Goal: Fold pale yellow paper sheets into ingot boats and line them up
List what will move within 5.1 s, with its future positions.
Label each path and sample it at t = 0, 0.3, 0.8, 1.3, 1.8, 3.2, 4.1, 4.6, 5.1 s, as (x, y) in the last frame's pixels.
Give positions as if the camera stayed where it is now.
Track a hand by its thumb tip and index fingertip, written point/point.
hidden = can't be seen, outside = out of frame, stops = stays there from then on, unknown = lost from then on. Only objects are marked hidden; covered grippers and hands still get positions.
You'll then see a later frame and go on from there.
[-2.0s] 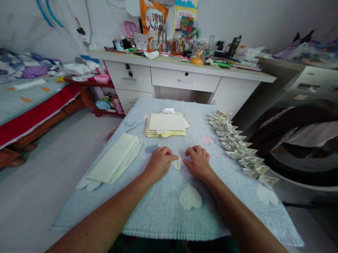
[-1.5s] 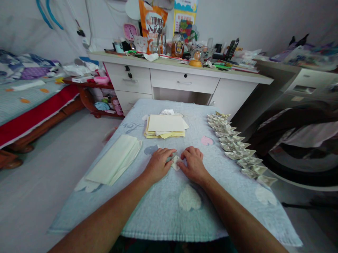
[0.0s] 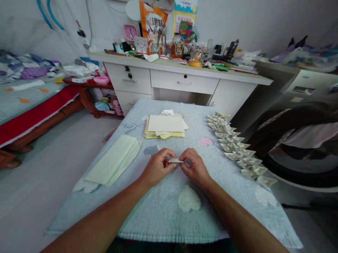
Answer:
left hand: (175, 164)/(174, 160) (172, 163)/(174, 165) (171, 167)/(174, 168) (173, 166)/(174, 168) (171, 162)/(170, 165) (171, 162)/(168, 162) (175, 163)/(174, 161) stops

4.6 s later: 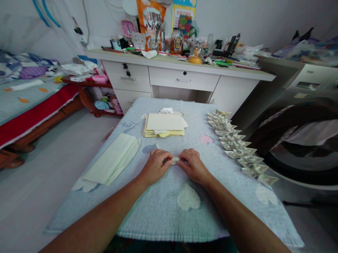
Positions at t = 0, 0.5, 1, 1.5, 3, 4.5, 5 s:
left hand: (173, 161)/(174, 162) (172, 161)/(173, 160) (172, 159)/(174, 153) (172, 160)/(174, 157) (173, 163)/(177, 162) (169, 165)/(176, 163) (169, 166)/(176, 163)
right hand: (176, 161)/(177, 163) (178, 163)/(177, 162) (179, 159)/(181, 165) (178, 161)/(180, 165) (179, 161)/(181, 162) (171, 162)/(178, 156) (175, 162)/(179, 152)

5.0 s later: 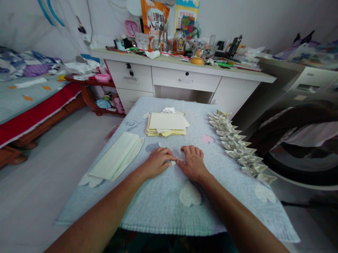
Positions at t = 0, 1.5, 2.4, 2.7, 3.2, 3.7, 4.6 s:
small folded pale yellow paper: (173, 162) (177, 156) (179, 157) (179, 157) (178, 158) stops
left hand: (171, 164)/(178, 161) (174, 158)/(178, 154) (176, 162)/(179, 156) (177, 162)/(178, 157) (174, 161)/(176, 155) (174, 157)/(173, 154) (178, 162)/(178, 161)
right hand: (177, 160)/(181, 151) (181, 157)/(181, 155) (178, 161)/(181, 156) (179, 161)/(181, 156) (182, 163)/(180, 159) (182, 163)/(174, 159) (177, 161)/(178, 158)

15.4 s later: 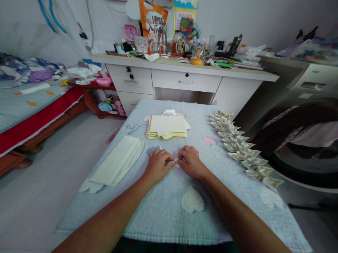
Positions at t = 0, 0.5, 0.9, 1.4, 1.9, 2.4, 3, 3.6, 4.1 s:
right hand: (179, 160)/(179, 161) (178, 160)/(179, 156) (178, 160)/(179, 154) (180, 159)/(180, 153) (177, 159)/(180, 153) (176, 160)/(179, 153) (182, 160)/(181, 151) (185, 161)/(183, 152) (185, 161)/(180, 153)

